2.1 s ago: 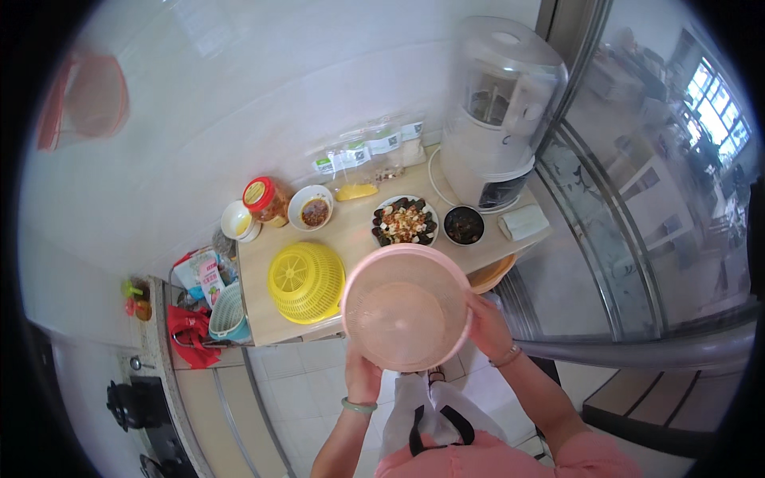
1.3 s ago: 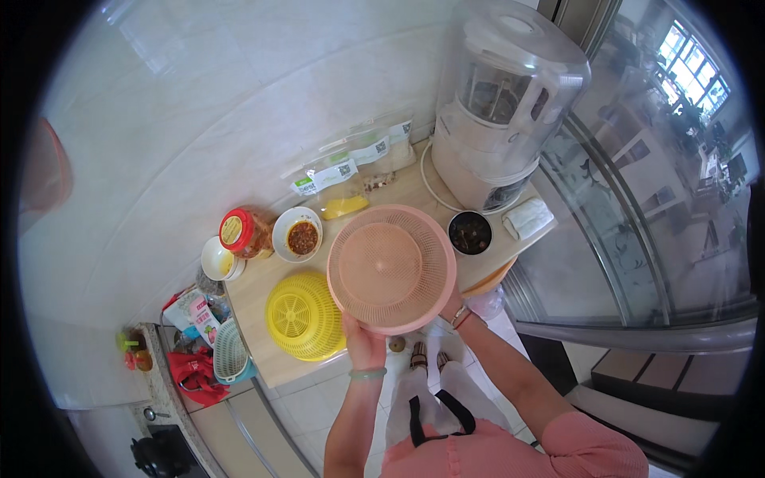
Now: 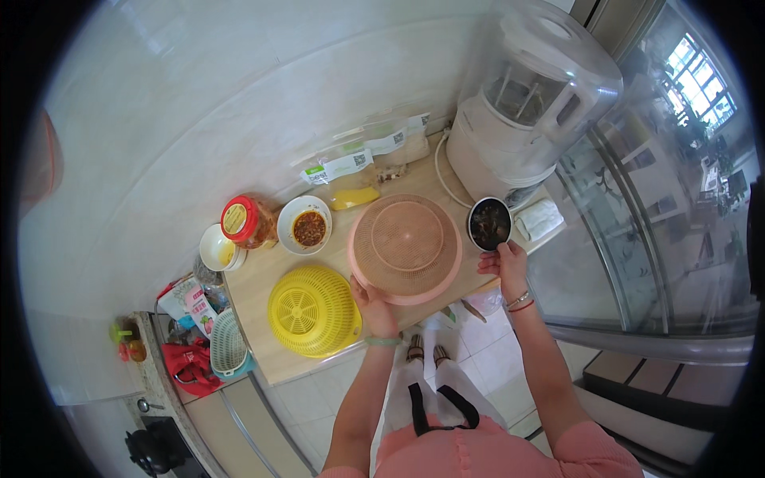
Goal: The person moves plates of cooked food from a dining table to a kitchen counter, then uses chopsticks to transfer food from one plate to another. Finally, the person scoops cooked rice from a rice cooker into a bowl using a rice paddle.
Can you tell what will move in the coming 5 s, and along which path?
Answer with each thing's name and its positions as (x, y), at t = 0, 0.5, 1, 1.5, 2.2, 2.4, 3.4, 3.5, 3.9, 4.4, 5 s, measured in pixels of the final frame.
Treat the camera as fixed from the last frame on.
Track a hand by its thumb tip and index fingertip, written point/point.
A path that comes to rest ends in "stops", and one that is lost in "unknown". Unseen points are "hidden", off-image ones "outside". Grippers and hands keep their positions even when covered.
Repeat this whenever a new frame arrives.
pink plastic colander: (405, 247) (403, 254) (410, 251) (411, 245) (429, 243) (429, 243) (429, 243) (429, 243) hidden hidden hidden
small metal bowl of dark food: (489, 223) (412, 227) (412, 221) (412, 221) (412, 221) (412, 221) (412, 221) (412, 221) hidden hidden hidden
left hand: (369, 282)/(361, 271) (390, 290)/(370, 274) (399, 285)/(366, 268) (406, 276)/(372, 257) (493, 349)/(521, 332) (550, 382)/(572, 366) (672, 396)/(672, 395) (681, 388)/(680, 388) (699, 350)/(699, 350) (715, 300)/(715, 297) (716, 238)/(715, 236)
right hand: (502, 244)/(493, 243) (438, 236)/(432, 236) (461, 236)/(468, 220) (457, 238)/(465, 223) (587, 360)/(564, 335) (610, 408)/(598, 381) (666, 426)/(670, 407) (672, 418)/(676, 399) (693, 374)/(695, 359) (715, 315)/(714, 302) (718, 255)/(717, 247)

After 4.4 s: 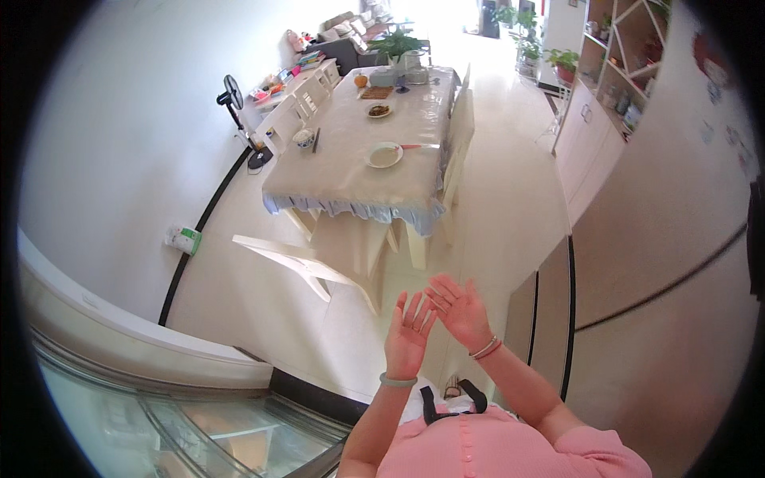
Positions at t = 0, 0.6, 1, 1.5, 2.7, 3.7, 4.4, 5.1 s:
white soup plate with pink flowers: (384, 155) (384, 155) (384, 155) (382, 159) (382, 157) (374, 156) (365, 192) (393, 359)
white plate of braised meat: (379, 111) (379, 111) (379, 111) (379, 111) (379, 111) (373, 117) (349, 174) (363, 328)
pair of pink chopsticks: (406, 147) (406, 147) (406, 147) (406, 147) (395, 145) (393, 116) (369, 155) (369, 293)
left hand: (395, 309)/(404, 292) (365, 198)/(372, 192) (368, 181)/(368, 182) (384, 185)/(378, 192) (387, 184)/(381, 188) (383, 179)/(376, 185) (385, 217)/(376, 225) (434, 361)/(426, 373)
right hand: (470, 279)/(438, 277) (423, 179)/(404, 181) (419, 150)/(409, 154) (397, 126)/(394, 133) (402, 151)/(401, 150) (390, 125)/(393, 125) (374, 171)/(379, 169) (383, 302)/(386, 296)

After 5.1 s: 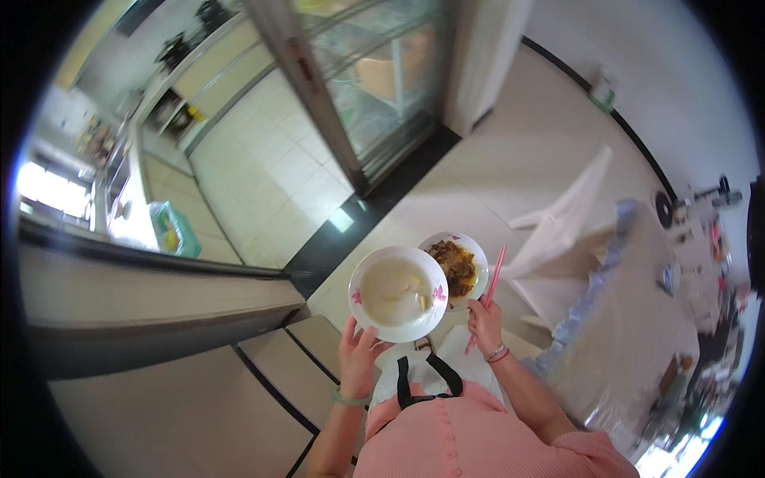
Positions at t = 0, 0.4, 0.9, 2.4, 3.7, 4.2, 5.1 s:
white soup plate with pink flowers: (398, 294) (279, 235) (184, 207) (155, 225) (154, 215) stops
white plate of braised meat: (454, 269) (328, 198) (217, 168) (137, 201) (137, 220) stops
pair of pink chopsticks: (488, 296) (375, 204) (251, 150) (149, 181) (157, 198) (175, 209) (176, 209)
left hand: (373, 329)/(369, 310) (281, 278)/(277, 268) (199, 236)/(197, 239) (169, 231)/(176, 250) (170, 208)/(178, 221) stops
right hand: (471, 302)/(476, 309) (365, 218)/(370, 222) (248, 161)/(250, 161) (150, 186)/(152, 183) (153, 192)/(156, 192) (172, 201)/(175, 201) (172, 202)/(177, 199)

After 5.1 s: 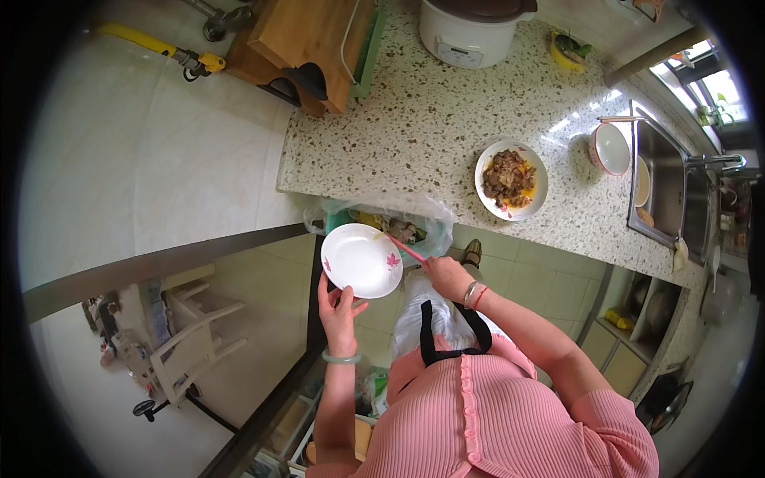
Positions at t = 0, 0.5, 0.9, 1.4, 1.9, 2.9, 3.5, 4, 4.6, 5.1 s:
white soup plate with pink flowers: (361, 261) (365, 263) (413, 176) (502, 121) (542, 122) (556, 124) stops
white plate of braised meat: (512, 180) (512, 180) (512, 180) (512, 180) (512, 180) (512, 180) (499, 182) (503, 195) (382, 262) (383, 249)
pair of pink chopsticks: (418, 258) (414, 263) (519, 205) (573, 216) (575, 165) (525, 205) (552, 198) (565, 197) (446, 257) (412, 269)
left hand: (351, 287)/(330, 270) (349, 294)/(330, 275) (400, 217)/(380, 197) (478, 143)/(471, 125) (517, 123)/(509, 107) (503, 182)/(511, 191) (476, 202)/(465, 195) (474, 219)/(469, 205) (361, 290)/(352, 281) (364, 267)/(356, 265)
right hand: (424, 268)/(430, 271) (421, 269)/(427, 271) (520, 234)/(506, 225) (570, 227)/(559, 220) (571, 181)/(563, 183) (552, 222)/(543, 207) (585, 209)/(568, 214) (598, 208)/(582, 206) (468, 249)/(456, 251) (422, 274)/(416, 268)

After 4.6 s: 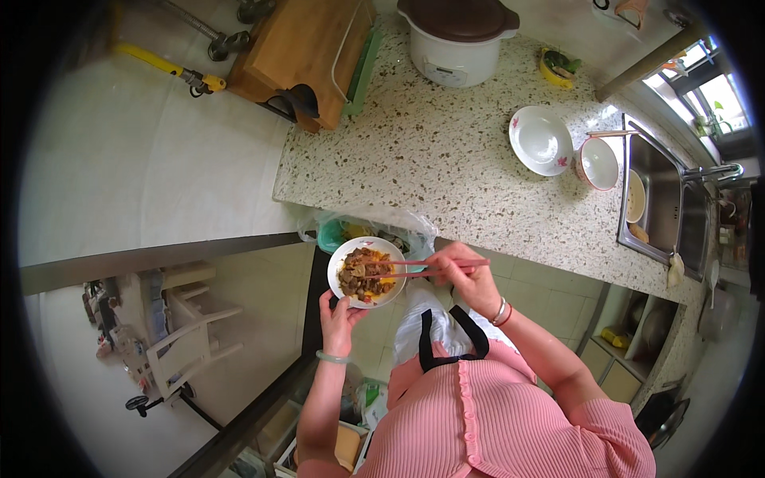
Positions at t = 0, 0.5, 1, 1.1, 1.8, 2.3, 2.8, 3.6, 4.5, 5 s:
white plate of braised meat: (367, 272) (369, 260) (368, 257) (367, 257) (358, 258) (355, 260) (350, 259) (342, 266) (533, 143) (533, 141)
pair of pink chopsticks: (421, 268) (390, 278) (388, 268) (389, 265) (398, 266) (400, 258) (413, 261) (387, 265) (624, 182) (619, 171)
left hand: (346, 298)/(339, 289) (350, 276)/(344, 275) (351, 271)/(344, 271) (350, 271)/(344, 270) (342, 272)/(334, 269) (337, 273)/(329, 269) (333, 274)/(325, 269) (320, 288)/(320, 279) (506, 161)/(504, 151) (508, 158)/(502, 149)
right hand: (441, 261)/(430, 263) (398, 284)/(393, 278) (395, 272)/(390, 268) (397, 269)/(392, 264) (415, 272)/(408, 264) (412, 270)/(407, 263) (423, 271)/(419, 267) (402, 282)/(398, 273) (610, 205)/(612, 194) (606, 196)/(605, 184)

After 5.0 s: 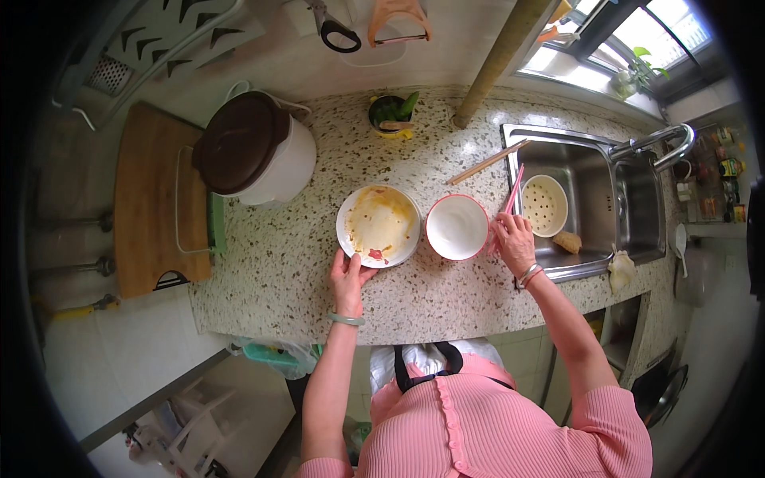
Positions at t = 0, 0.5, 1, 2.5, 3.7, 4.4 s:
left hand: (356, 254)/(353, 241) (357, 252)/(346, 241) (350, 266)/(352, 258) (205, 455)/(199, 446) (160, 436)/(159, 432) (167, 438)/(171, 437)
right hand: (498, 237)/(493, 224) (497, 231)/(486, 217) (515, 220)/(509, 204) (181, 425)/(187, 427) (151, 417)/(153, 419) (167, 432)/(168, 428)

